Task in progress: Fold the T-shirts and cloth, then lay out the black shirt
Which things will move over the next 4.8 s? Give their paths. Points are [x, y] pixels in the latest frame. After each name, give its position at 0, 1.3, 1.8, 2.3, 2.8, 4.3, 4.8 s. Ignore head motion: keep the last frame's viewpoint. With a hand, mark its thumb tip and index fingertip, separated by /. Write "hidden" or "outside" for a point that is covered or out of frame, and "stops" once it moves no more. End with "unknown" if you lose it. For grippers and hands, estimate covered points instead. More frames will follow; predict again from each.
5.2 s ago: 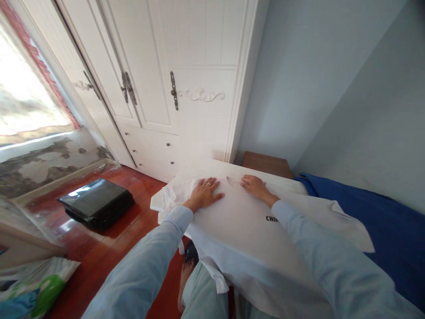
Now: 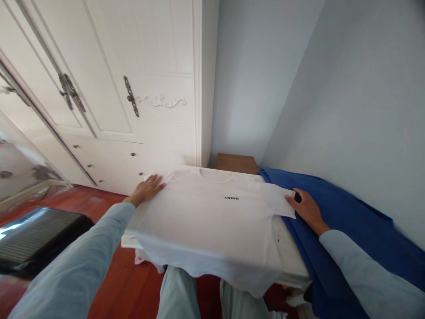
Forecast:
white T-shirt with CHINA print: [209, 223] [216, 223] [213, 225] [213, 224] [215, 222] [217, 224] [220, 228]
right hand: [287, 195]/[291, 190] [311, 193]/[318, 194] [299, 195]/[302, 194] [291, 194]/[286, 186] [288, 213]/[284, 202] [302, 223]/[302, 226] [260, 244]/[253, 228]

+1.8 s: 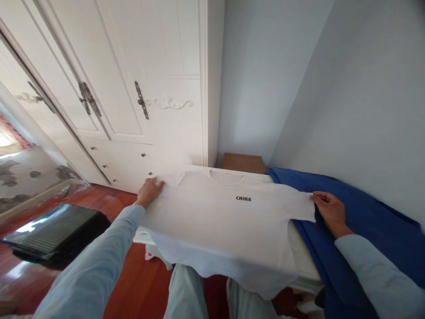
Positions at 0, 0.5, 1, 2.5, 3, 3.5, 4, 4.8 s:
white T-shirt with CHINA print: [220, 223] [221, 222] [222, 221] [225, 223] [227, 227] [226, 227] [226, 230] [225, 231]
left hand: [163, 180]/[158, 179] [180, 181]/[178, 174] [205, 199]/[206, 187] [205, 200]/[206, 188] [202, 202]/[199, 191] [173, 215]/[178, 200] [203, 235]/[207, 214] [171, 204]/[175, 194]
right hand: [311, 196]/[314, 195] [303, 194]/[297, 186] [300, 214]/[294, 202] [315, 225]/[315, 228] [269, 245]/[261, 228] [300, 293]/[284, 249] [250, 274]/[245, 236] [272, 242]/[265, 230]

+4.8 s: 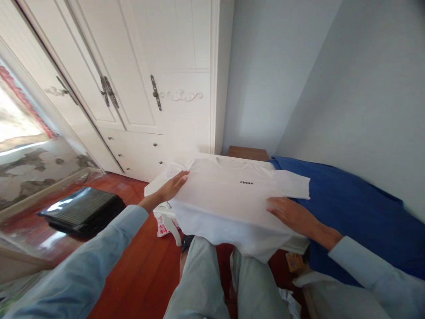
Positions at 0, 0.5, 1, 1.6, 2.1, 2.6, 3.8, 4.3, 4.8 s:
left hand: [186, 178]/[188, 173] [175, 171]/[168, 169] [178, 167]/[175, 166] [202, 175]/[208, 164] [189, 190]/[192, 177] [180, 180]/[182, 180] [186, 183]/[191, 175] [191, 182]/[194, 181] [193, 184]/[195, 180]
right hand: [268, 209]/[263, 203] [290, 184]/[289, 182] [229, 184]/[224, 177] [224, 186]/[220, 182] [224, 186]/[221, 183] [208, 165]/[206, 164] [198, 159]/[199, 159] [199, 161]/[202, 160] [199, 159]/[204, 159]

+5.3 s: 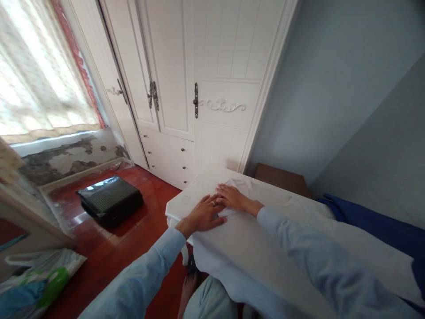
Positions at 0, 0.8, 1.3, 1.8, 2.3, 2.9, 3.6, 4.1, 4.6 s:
white T-shirt with CHINA print: [259, 243] [256, 241] [261, 243] [261, 247] [260, 244] [257, 243] [256, 246] [259, 244] [280, 256]
left hand: [226, 221]/[228, 207] [223, 221]/[227, 213] [209, 206]/[211, 196] [206, 203]/[209, 198] [209, 208]/[219, 203] [212, 211]/[220, 207] [208, 203]/[211, 197] [205, 193]/[204, 202] [320, 249]/[305, 275]
right hand: [217, 200]/[214, 191] [222, 189]/[223, 180] [235, 193]/[242, 194] [239, 198]/[240, 197] [240, 190]/[238, 189] [223, 185]/[222, 181] [226, 182]/[225, 179] [232, 183]/[229, 181] [347, 284]/[328, 256]

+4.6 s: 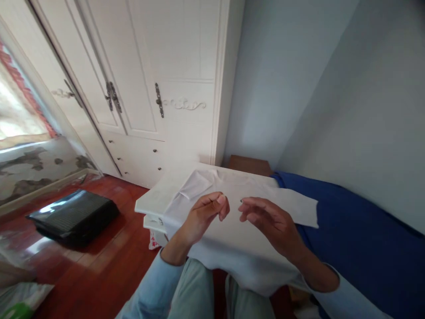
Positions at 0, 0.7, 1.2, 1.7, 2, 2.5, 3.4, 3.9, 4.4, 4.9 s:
left hand: [225, 194]/[221, 215] [327, 260]/[312, 280] [326, 263]/[311, 282] [308, 260]/[294, 280] [303, 263]/[290, 283] [307, 267]/[293, 287] [313, 275]/[302, 289] [317, 278]/[303, 291] [309, 275]/[299, 291] [309, 274]/[298, 291]
right hand: [247, 214]/[241, 202] [330, 268]/[316, 257] [324, 265]/[312, 260] [306, 264]/[294, 260] [303, 266]/[290, 263] [303, 270]/[293, 268] [315, 273]/[307, 275] [312, 272]/[310, 280] [307, 274]/[306, 281] [305, 273]/[303, 280]

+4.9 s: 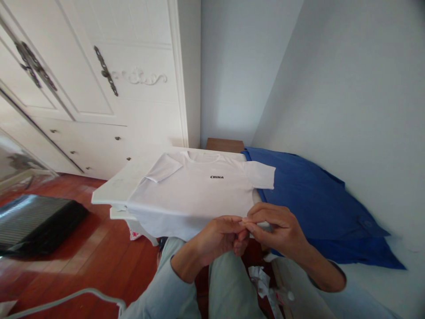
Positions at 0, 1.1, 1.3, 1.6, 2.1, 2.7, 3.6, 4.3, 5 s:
left hand: [249, 224]/[241, 238] [248, 184]/[239, 190] [242, 175]/[237, 181] [236, 179]/[233, 177] [230, 186]/[233, 179] [235, 187]/[234, 179] [234, 180]/[232, 170] [235, 182]/[234, 180] [236, 184]/[234, 178]
right hand: [247, 224]/[245, 229] [273, 177]/[270, 183] [276, 176]/[274, 175] [268, 177]/[269, 174] [267, 179]/[267, 176] [265, 170]/[267, 170] [246, 171]/[241, 167] [247, 185]/[242, 174] [246, 186]/[249, 190]

